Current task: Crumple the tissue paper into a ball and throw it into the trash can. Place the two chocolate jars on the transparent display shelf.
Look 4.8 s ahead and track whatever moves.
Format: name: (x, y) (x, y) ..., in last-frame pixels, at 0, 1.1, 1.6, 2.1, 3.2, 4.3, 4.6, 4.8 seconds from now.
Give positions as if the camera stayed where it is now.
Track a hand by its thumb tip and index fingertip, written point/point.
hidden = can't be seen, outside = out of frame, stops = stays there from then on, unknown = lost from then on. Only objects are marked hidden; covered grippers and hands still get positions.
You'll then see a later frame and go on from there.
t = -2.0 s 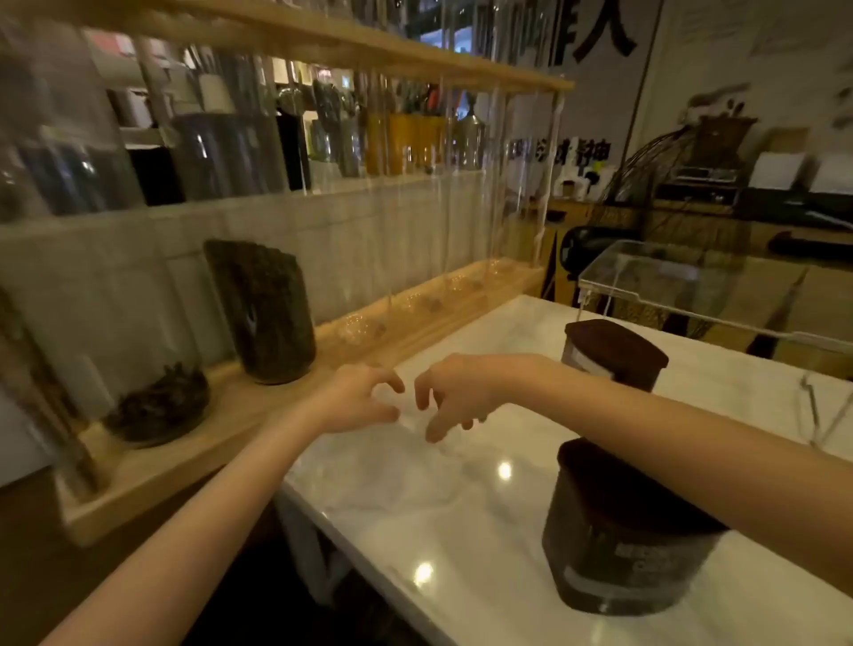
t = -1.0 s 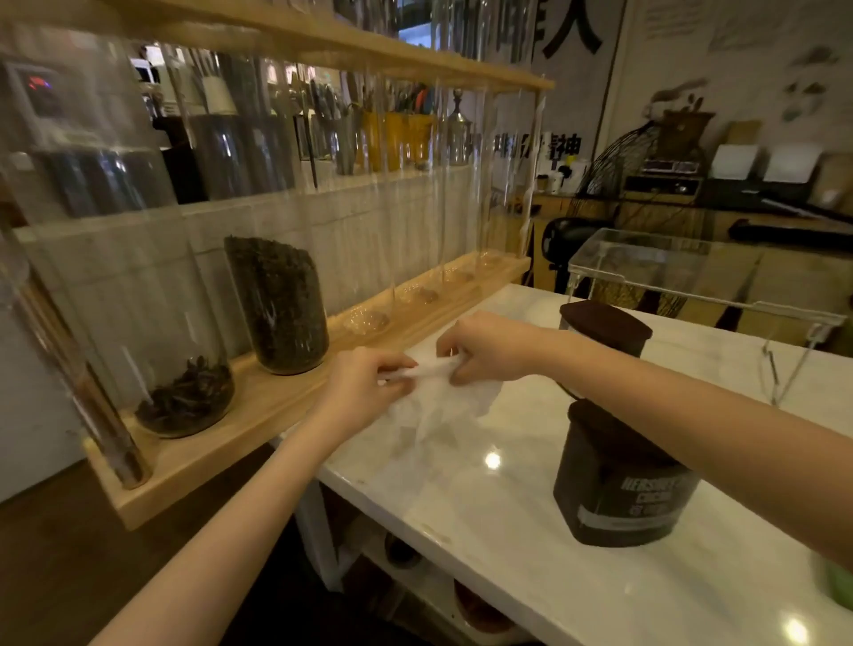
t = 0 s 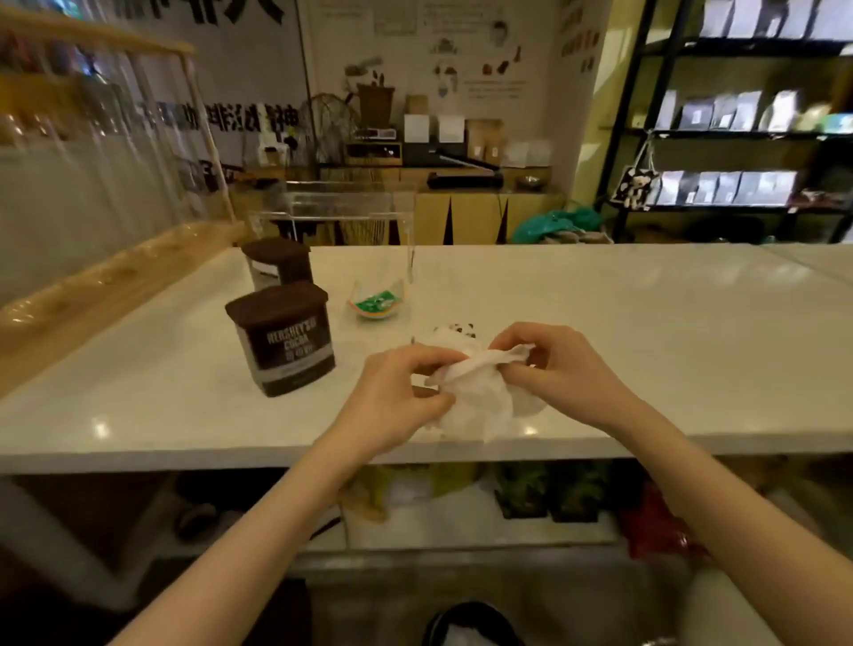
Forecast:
white tissue paper: (477, 386) outside outside outside hidden hidden hidden hidden
brown Hershey's cocoa jar: (283, 338) (283, 338) (283, 338) (283, 338) (283, 338) (255, 216) (261, 143) (267, 128)
left hand: (451, 395)/(472, 354) outside outside (495, 631)/(482, 610) (283, 359)/(213, 289) (254, 250)/(243, 212) (266, 170)/(246, 144) (279, 150)/(254, 128)
right hand: (496, 368)/(483, 362) outside outside (534, 635)/(537, 618) (326, 340)/(330, 303) (281, 211)/(278, 205) (282, 133)/(290, 131) (288, 118)/(290, 114)

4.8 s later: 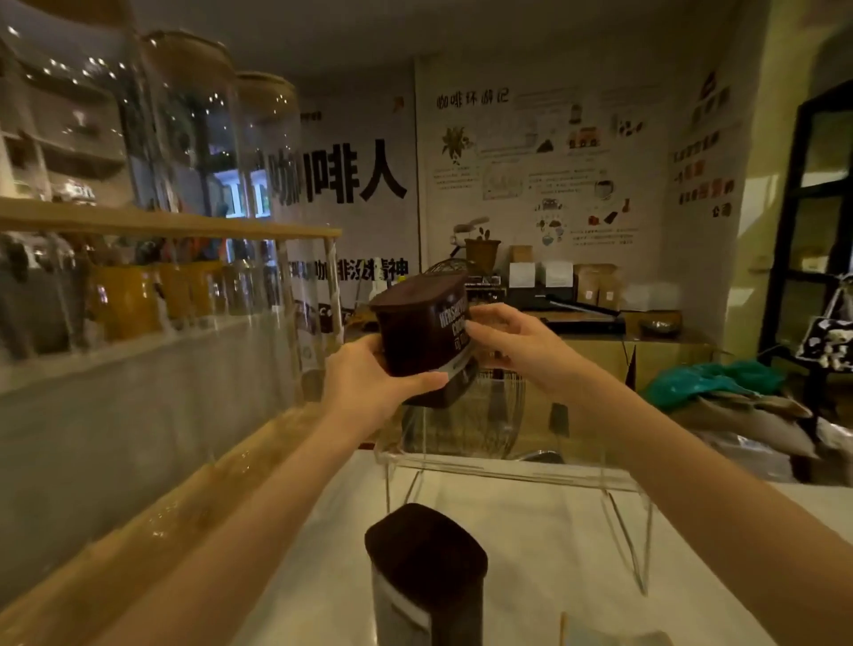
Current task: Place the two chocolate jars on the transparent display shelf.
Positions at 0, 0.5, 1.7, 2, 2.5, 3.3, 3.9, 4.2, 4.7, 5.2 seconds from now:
brown Hershey's cocoa jar: (429, 340) (431, 365) stops
brown Hershey's cocoa jar: (428, 586) (428, 586) (428, 586) (428, 586) (426, 594) (443, 516) (491, 384) (487, 382) (485, 381) (486, 374)
left hand: (448, 379)/(409, 339) (454, 392)/(414, 367) (434, 385)/(394, 368) (449, 451)/(437, 403) (451, 626)/(400, 518) (463, 552)/(421, 425) (489, 376)/(477, 330) (483, 378)/(474, 339) (479, 375)/(470, 340) (480, 359)/(468, 331)
right hand: (462, 326)/(459, 315) (458, 358)/(457, 350) (479, 411)/(470, 392) (496, 556)/(486, 527) (467, 645)/(439, 561) (468, 565)/(450, 483) (493, 403)/(502, 372) (488, 401)/(501, 378) (493, 406)/(505, 376) (493, 420)/(499, 384)

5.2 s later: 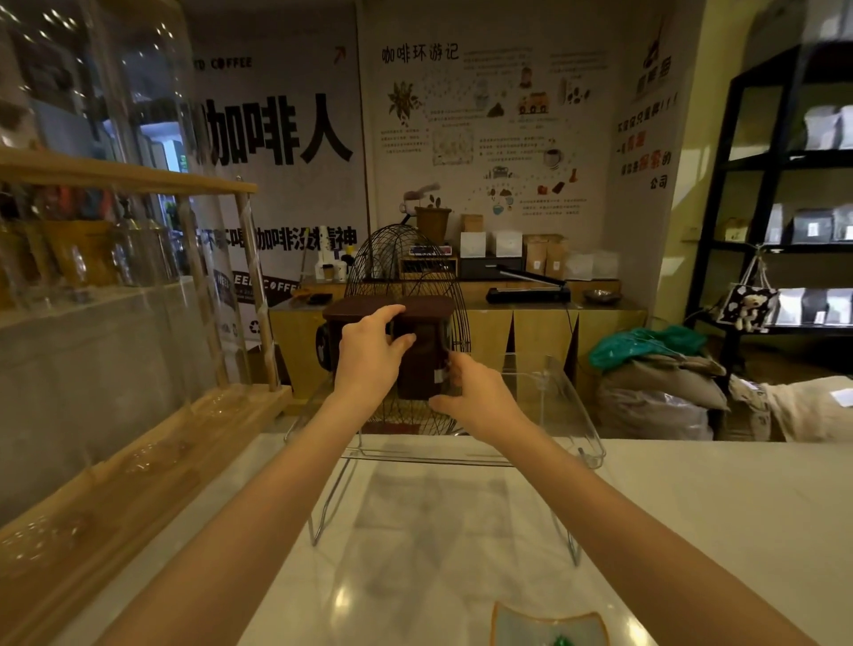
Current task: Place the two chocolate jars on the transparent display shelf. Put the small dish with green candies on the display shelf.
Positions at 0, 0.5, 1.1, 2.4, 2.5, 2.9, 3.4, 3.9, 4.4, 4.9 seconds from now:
small dish with green candies: (549, 631) (549, 631) (549, 631) (546, 429) (543, 399) (530, 372) (524, 369) stops
left hand: (412, 332)/(400, 300) (422, 339)/(396, 297) (510, 561)/(496, 485) (535, 474)/(545, 466) (533, 420)/(539, 422) (519, 374)/(520, 384) (517, 366)/(517, 378) (513, 364)/(512, 377) (539, 377)/(516, 352) outside/(707, 610)
right hand: (427, 399)/(435, 358) (432, 414)/(440, 387) outside/(581, 621) (588, 383)/(569, 372) (579, 358)/(570, 352) (566, 330)/(553, 340) (550, 339)/(544, 339) (541, 352)/(547, 340) (615, 443)/(594, 418) outside

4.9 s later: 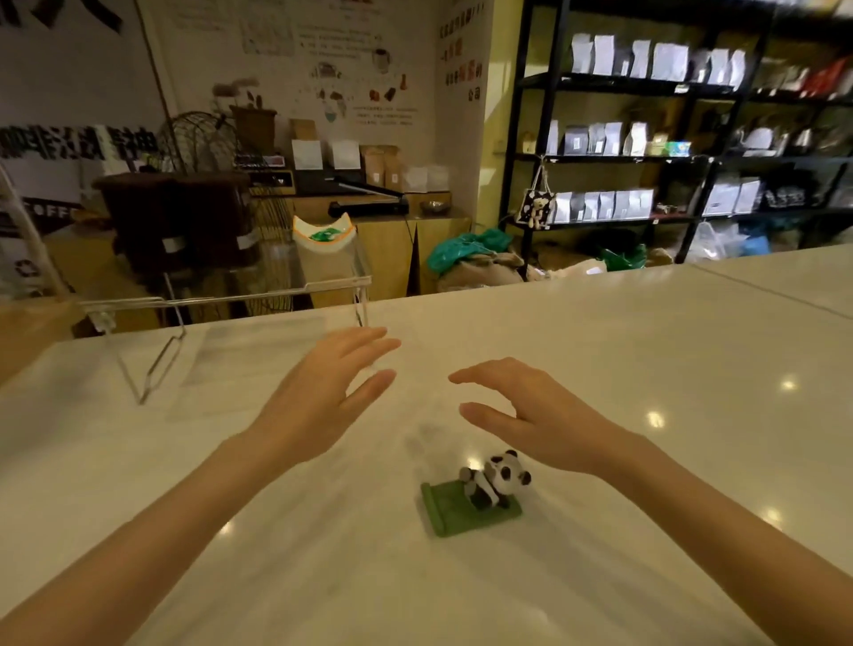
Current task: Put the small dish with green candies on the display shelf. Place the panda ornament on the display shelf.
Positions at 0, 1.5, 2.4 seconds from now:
panda ornament on green base: (477, 493) (375, 321) (329, 249)
left hand: (396, 367)/(405, 329) (350, 345)/(351, 315) (312, 258)/(305, 246)
right hand: (458, 401)/(440, 369) (391, 291)/(381, 291) (345, 225)/(346, 223)

